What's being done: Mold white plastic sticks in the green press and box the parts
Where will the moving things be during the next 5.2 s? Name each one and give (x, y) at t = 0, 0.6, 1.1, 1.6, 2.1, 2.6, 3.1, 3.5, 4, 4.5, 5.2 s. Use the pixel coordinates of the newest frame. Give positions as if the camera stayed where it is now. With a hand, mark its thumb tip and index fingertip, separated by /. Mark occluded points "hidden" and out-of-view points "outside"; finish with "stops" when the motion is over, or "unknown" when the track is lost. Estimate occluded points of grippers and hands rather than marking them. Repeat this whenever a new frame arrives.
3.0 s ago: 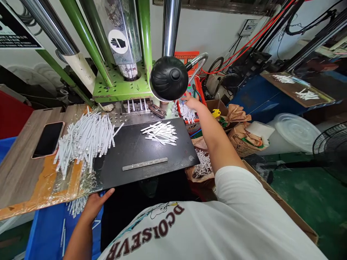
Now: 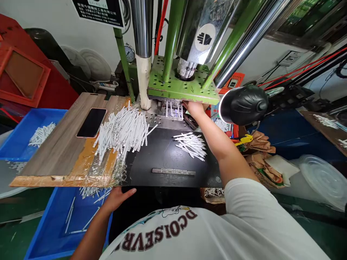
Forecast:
right hand: (182, 103)/(181, 101) (190, 111)/(188, 107) (219, 121)/(220, 109) (219, 119)/(217, 108) (210, 179)/(214, 167) (201, 179)/(209, 172) (201, 180)/(211, 171) (202, 181)/(211, 172) (170, 147)/(166, 142) (146, 133)/(148, 128) (185, 165)/(183, 160)

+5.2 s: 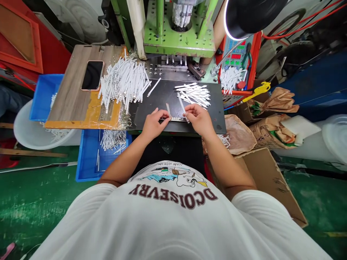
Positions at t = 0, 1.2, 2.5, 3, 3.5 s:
slotted metal bar: (176, 119) (168, 115) stops
white plastic stick: (169, 110) (156, 113) stops
white plastic stick: (154, 87) (154, 87) (177, 93) (173, 108) (173, 108)
left hand: (170, 118)/(170, 119) (153, 116)/(159, 109) (155, 115)/(157, 116) (156, 117)/(158, 115) (157, 118)/(156, 110)
right hand: (184, 113)/(183, 109) (166, 97)/(158, 94) (173, 102)/(171, 99) (178, 113)/(175, 113) (182, 108)/(177, 98)

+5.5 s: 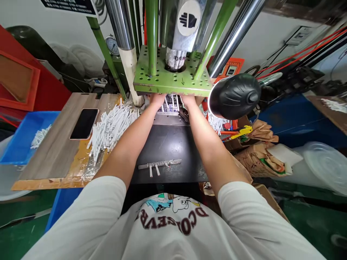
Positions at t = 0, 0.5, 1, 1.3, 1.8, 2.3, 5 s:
slotted metal bar: (160, 164) (160, 164) (160, 164) (160, 164) (160, 164) (160, 164) (169, 100)
slotted metal bar: (171, 99) (169, 101) (166, 104) (165, 106) (168, 123) (185, 140) (183, 140)
white molded plastic runner: (171, 97) (170, 98) (167, 98) (166, 98) (170, 114) (211, 124) (196, 156)

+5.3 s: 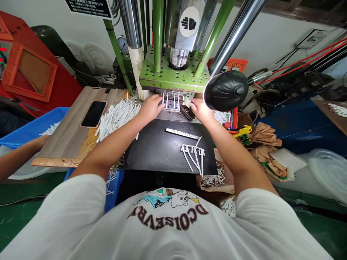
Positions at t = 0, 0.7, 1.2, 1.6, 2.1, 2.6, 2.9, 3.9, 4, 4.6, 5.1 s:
slotted metal bar: (182, 134) (182, 134) (182, 134) (182, 134) (182, 134) (182, 134) (182, 134) (182, 134) (182, 134) (183, 133) (155, 155)
white molded plastic runner: (193, 149) (193, 149) (193, 149) (193, 149) (193, 148) (194, 138) (206, 136) (199, 158) (217, 157) hidden hidden
small bundle of white tipped sticks: hidden hidden hidden hidden hidden hidden (201, 160) (200, 146) (202, 147) (189, 153) (189, 153)
left hand: (163, 107)/(163, 103) (134, 167)/(128, 160) (134, 165)/(129, 158) (135, 165)/(127, 159) (160, 164)/(157, 153) (198, 149)/(199, 141) (202, 150)/(197, 157) (188, 142)/(191, 142) (190, 144)/(193, 143) (172, 134)/(175, 133) (133, 160)/(137, 153)
right hand: (193, 111)/(192, 110) (195, 171)/(204, 165) (195, 171)/(204, 166) (194, 170)/(203, 164) (200, 147)/(200, 143) (192, 136)/(191, 134) (213, 125)/(211, 126) (199, 169)/(192, 165) (217, 155)/(211, 150) (191, 134)/(189, 129) (163, 158)/(158, 155)

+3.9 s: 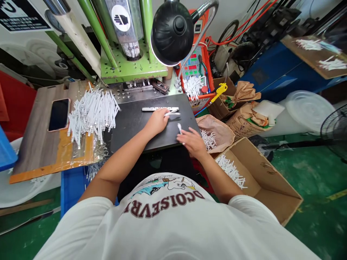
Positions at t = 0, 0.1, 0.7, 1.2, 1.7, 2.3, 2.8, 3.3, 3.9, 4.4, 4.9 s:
slotted metal bar: (160, 109) (160, 109) (161, 111) (142, 140) (144, 138) (144, 138) (150, 134) (143, 137) (139, 140) (143, 138) (138, 139)
white molded plastic runner: (179, 128) (194, 121) hidden hidden hidden hidden hidden hidden hidden hidden hidden
small bundle of white tipped sticks: (172, 113) (175, 114) (164, 124) stops
white plastic stick: hidden hidden hidden hidden hidden (123, 114) (143, 110) hidden hidden hidden hidden
white plastic stick: hidden hidden hidden hidden hidden hidden hidden (114, 130) (115, 129) (120, 142) (123, 143)
white plastic stick: hidden hidden hidden hidden hidden hidden (122, 117) (122, 117) (123, 113) (151, 119) hidden
left hand: (167, 117)/(170, 116) (169, 119)/(172, 116) (149, 114)/(153, 112) (116, 149)/(118, 142) (102, 145)/(105, 139) (123, 137)/(121, 137) (134, 139)/(135, 139) (128, 144)/(134, 141) (118, 139)/(119, 134) (128, 143)/(129, 144) (126, 130)/(130, 125)
right hand: (183, 138)/(175, 137) (196, 120)/(189, 117) (169, 109)/(167, 105) (146, 139)/(141, 138) (116, 128)/(116, 124) (128, 119)/(128, 118) (140, 127)/(141, 122) (143, 138)/(143, 140) (131, 120)/(129, 114) (150, 125)/(148, 126) (153, 136)/(146, 138)

